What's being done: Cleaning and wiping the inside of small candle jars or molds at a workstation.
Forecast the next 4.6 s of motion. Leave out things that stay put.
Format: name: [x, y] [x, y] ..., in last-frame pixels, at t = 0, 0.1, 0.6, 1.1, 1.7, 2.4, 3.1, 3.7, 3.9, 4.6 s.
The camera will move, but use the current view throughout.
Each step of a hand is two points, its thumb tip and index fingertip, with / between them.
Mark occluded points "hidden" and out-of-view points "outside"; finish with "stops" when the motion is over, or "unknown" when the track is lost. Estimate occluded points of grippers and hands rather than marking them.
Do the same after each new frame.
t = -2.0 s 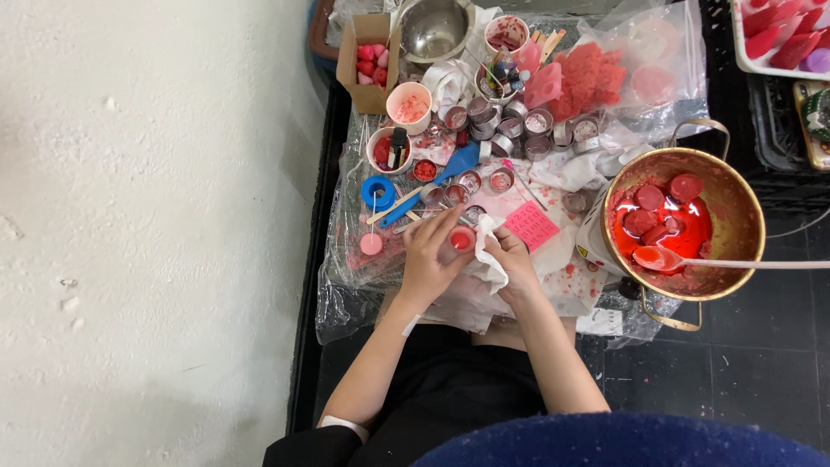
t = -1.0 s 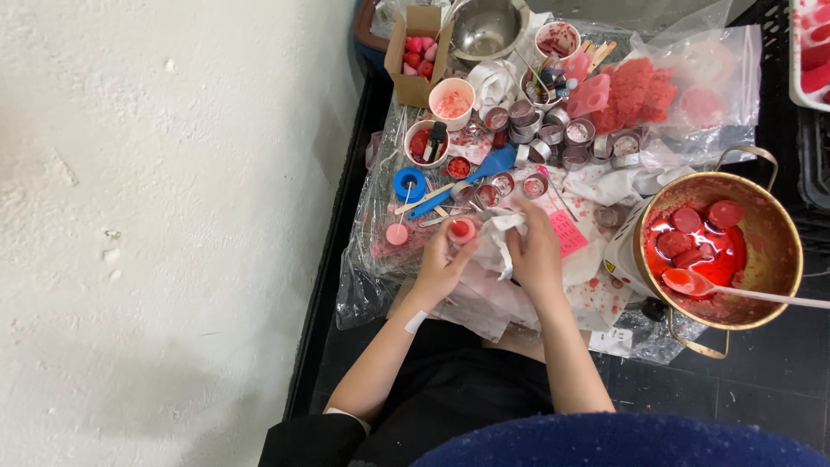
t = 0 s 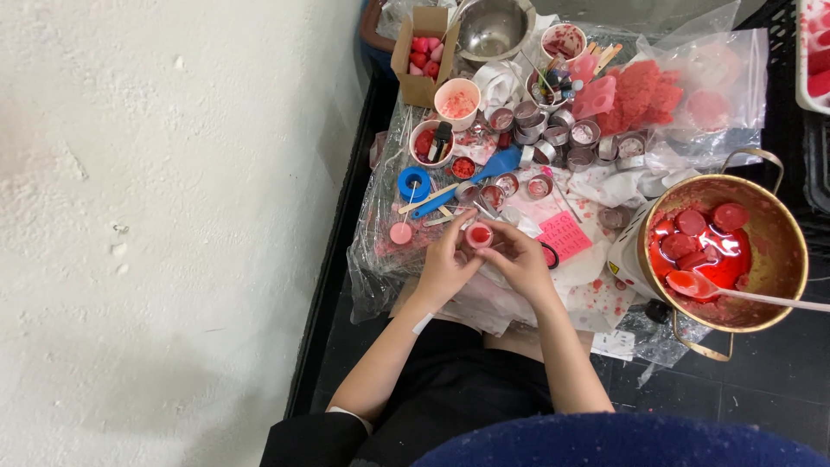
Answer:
red lipstick-shaped candle: [480, 235] [483, 234] [486, 234] [482, 226] [493, 229] [489, 234] [472, 217] [509, 214] [529, 217] [536, 221]
left hand: [485, 253]/[472, 208] [484, 257]/[475, 212] [474, 254]/[471, 219] [471, 241]/[467, 204] [484, 245]/[481, 216] [475, 232]/[482, 223] [471, 232]/[467, 206] [496, 220]/[513, 201] [523, 232]/[523, 193] [544, 238]/[533, 209]
right hand: [479, 254]/[481, 223] [482, 250]/[486, 220] [485, 249]/[493, 221] [493, 243]/[495, 221] [485, 245]/[500, 217] [485, 250]/[498, 220] [495, 254]/[513, 222] [690, 264]/[699, 283] [679, 269]/[692, 261] [559, 253]/[573, 225]

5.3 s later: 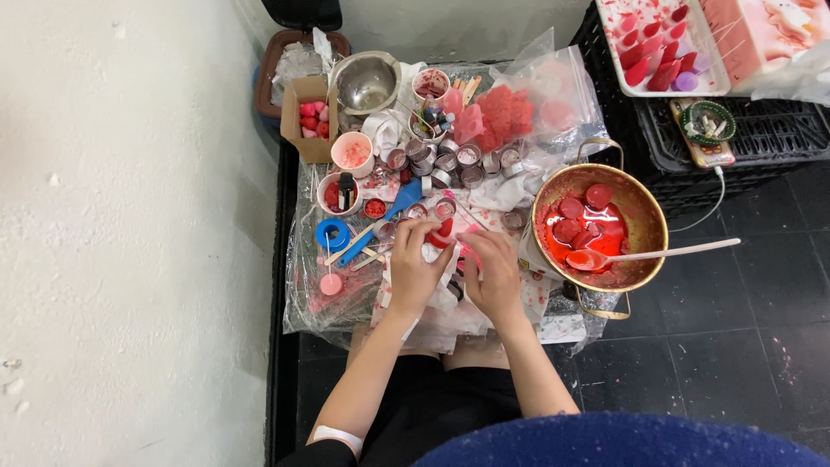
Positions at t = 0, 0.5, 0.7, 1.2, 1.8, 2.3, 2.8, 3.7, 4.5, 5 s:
red lipstick-shaped candle: [442, 233] [436, 227] [430, 227] [454, 230] [519, 212] [714, 149] [723, 86] [707, 69] stops
crumpled white tissue: [438, 292] [438, 292] [438, 292] [438, 292] [438, 292] [438, 292] [438, 292] [438, 292] [438, 292] [451, 263]
left hand: [454, 243]/[438, 226] [447, 239]/[420, 208] [435, 241]/[414, 209] [459, 249]/[440, 209] [502, 233]/[501, 194] [610, 128]/[615, 108] [632, 99]/[646, 85] [632, 98]/[645, 84] [506, 211]/[513, 202] [444, 283]/[444, 248]
right hand: [468, 253]/[465, 235] [476, 238]/[479, 219] [463, 244]/[470, 224] [451, 246]/[470, 203] [508, 228]/[534, 193] [699, 160]/[739, 121] [705, 94]/[740, 64] [705, 91]/[715, 89] [633, 214]/[628, 214] [615, 223]/[622, 220]

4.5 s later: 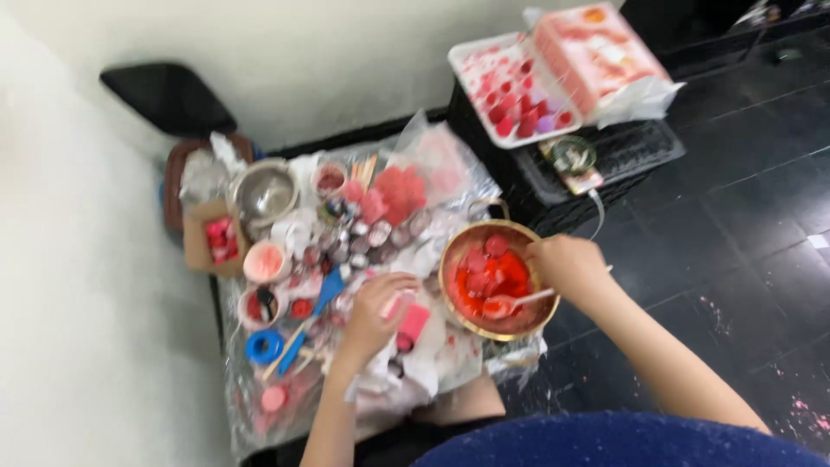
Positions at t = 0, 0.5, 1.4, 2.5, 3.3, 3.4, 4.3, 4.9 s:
crumpled white tissue: [379, 370] [381, 350] [341, 346] [361, 353] [361, 353] [361, 353] [361, 353] [368, 351]
round pink candle with long wick: [272, 398] [272, 398] [276, 387] [345, 309] [365, 306] [366, 305] [369, 304] [376, 300]
left hand: [407, 301]/[413, 289] [373, 378]/[365, 341] [286, 402]/[242, 388] [343, 326]/[313, 304] [351, 324]/[354, 301] [351, 324]/[355, 301] [358, 322]/[357, 297] [377, 360]/[364, 338]
right hand: [533, 261]/[531, 259] [518, 277]/[524, 270] [359, 355]/[345, 332] [362, 306]/[355, 300] [366, 301]/[365, 301] [366, 301]/[365, 301] [367, 327]/[361, 292] [377, 316]/[371, 291]

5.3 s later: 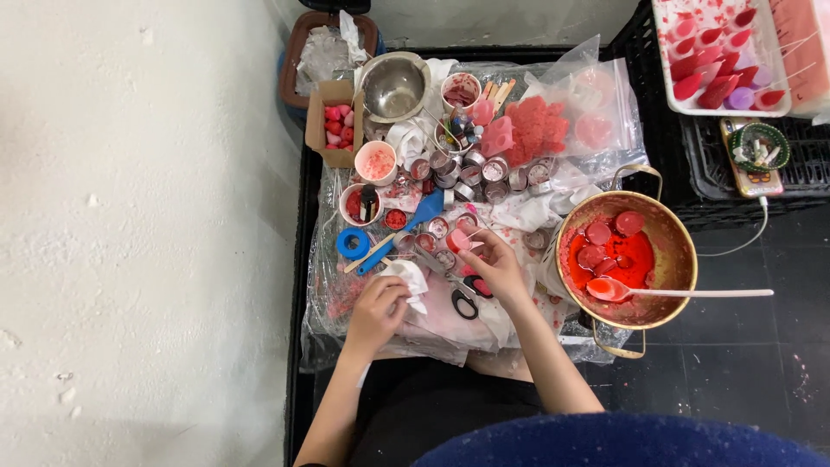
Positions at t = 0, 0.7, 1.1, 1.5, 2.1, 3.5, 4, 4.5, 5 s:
crumpled white tissue: [406, 282] [390, 305] [388, 297] [397, 290] [384, 298] [336, 274] [331, 206] [338, 258] [393, 304]
round pink candle with long wick: [458, 240] [455, 223] [439, 237] [462, 227] [470, 206] [352, 225] [351, 179] [344, 175] [344, 175]
left hand: [405, 298]/[406, 295] [384, 289]/[386, 294] [402, 279]/[400, 261] [406, 278]/[406, 263] [389, 282]/[394, 269] [363, 241]/[349, 215] [353, 191]/[343, 171] [337, 210]/[338, 204] [367, 266]/[380, 271]
right hand: [462, 254]/[463, 229] [451, 241]/[462, 214] [442, 253]/[445, 229] [461, 243]/[468, 219] [466, 221]/[479, 196] [406, 267]/[403, 227] [451, 279]/[446, 261] [470, 260]/[453, 244] [436, 318]/[435, 284]

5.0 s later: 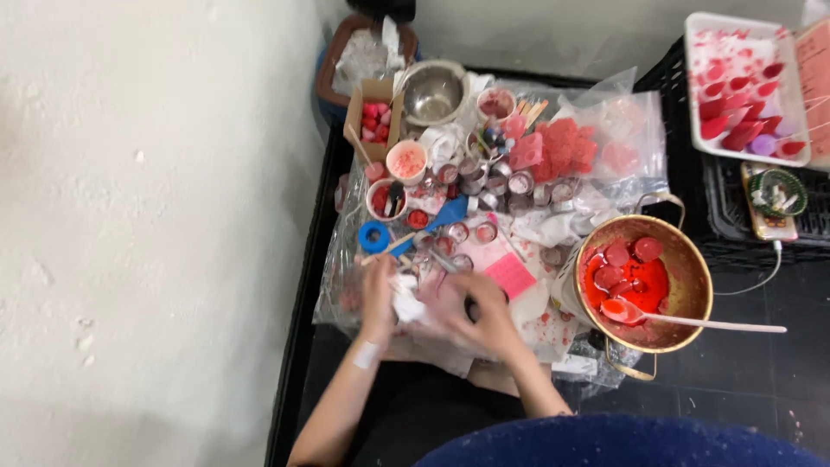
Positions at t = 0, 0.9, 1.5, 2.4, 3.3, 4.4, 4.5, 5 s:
crumpled white tissue: [406, 298] [384, 273] [394, 266] [399, 285] [399, 285] [399, 285] [386, 285] [436, 246]
long pale pink spoon: [691, 322] [691, 322] [691, 322] [698, 308] [736, 308] [725, 320] stops
left hand: [385, 259]/[396, 266] [375, 283]/[367, 276] [417, 274]/[405, 254] [574, 310]/[588, 295] [552, 293]/[563, 270] [412, 285]/[390, 244] [392, 296]/[366, 251] [437, 260]/[436, 238]
right hand: [449, 316]/[453, 282] [484, 294]/[485, 284] [485, 291]/[499, 258] [751, 308]/[747, 308] [782, 349]/[779, 339] [790, 365]/[783, 357] [794, 366]/[787, 356] [792, 373]/[762, 349]

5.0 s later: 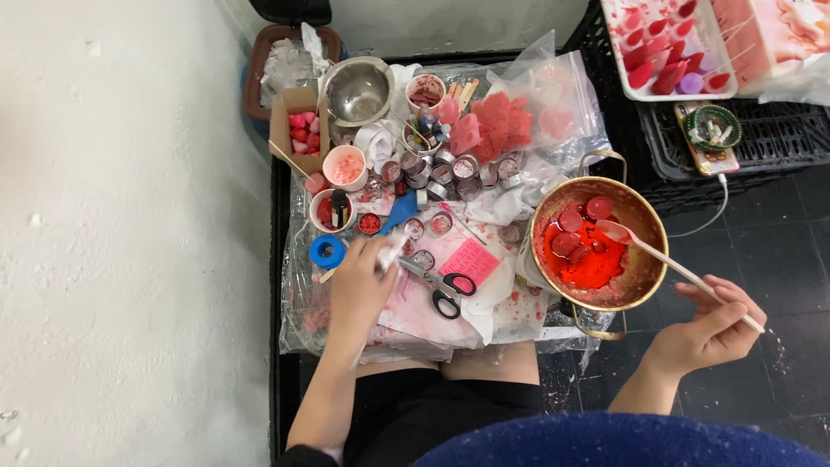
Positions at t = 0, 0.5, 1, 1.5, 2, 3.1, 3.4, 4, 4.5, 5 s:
crumpled white tissue: [389, 252] [397, 186] [383, 197] [383, 197] [383, 197] [383, 197] [383, 197] [383, 197] [383, 197] [381, 174]
long pale pink spoon: [674, 266] [671, 272] [676, 261] [587, 255] [420, 289] [343, 269] [335, 261] [339, 254] [342, 253] [334, 245]
black-handled scissors: [436, 283] [436, 283] [436, 283] [407, 291] [337, 327] [311, 312] [311, 312] [311, 312] [311, 312] hidden
small metal tealight tin: [423, 261] [423, 261] [423, 261] [423, 261] [423, 261] [423, 261] [423, 261] [418, 269] [430, 251] [441, 234]
left hand: [395, 264]/[390, 243] [412, 203]/[398, 181] [389, 250]/[391, 234] [411, 286]/[420, 274] [338, 330]/[348, 318] [302, 319]/[328, 286] [308, 302]/[322, 282] [357, 266]/[351, 257] [381, 246]/[378, 234] [394, 192]/[392, 180]
right hand: [747, 310]/[718, 291] [746, 308]/[713, 297] [728, 296]/[712, 294] [631, 280]/[625, 278] [446, 312]/[435, 309] [357, 309]/[346, 292] [342, 297]/[334, 280] [405, 279]/[408, 250] [410, 251]/[421, 218] [435, 239]/[438, 230]

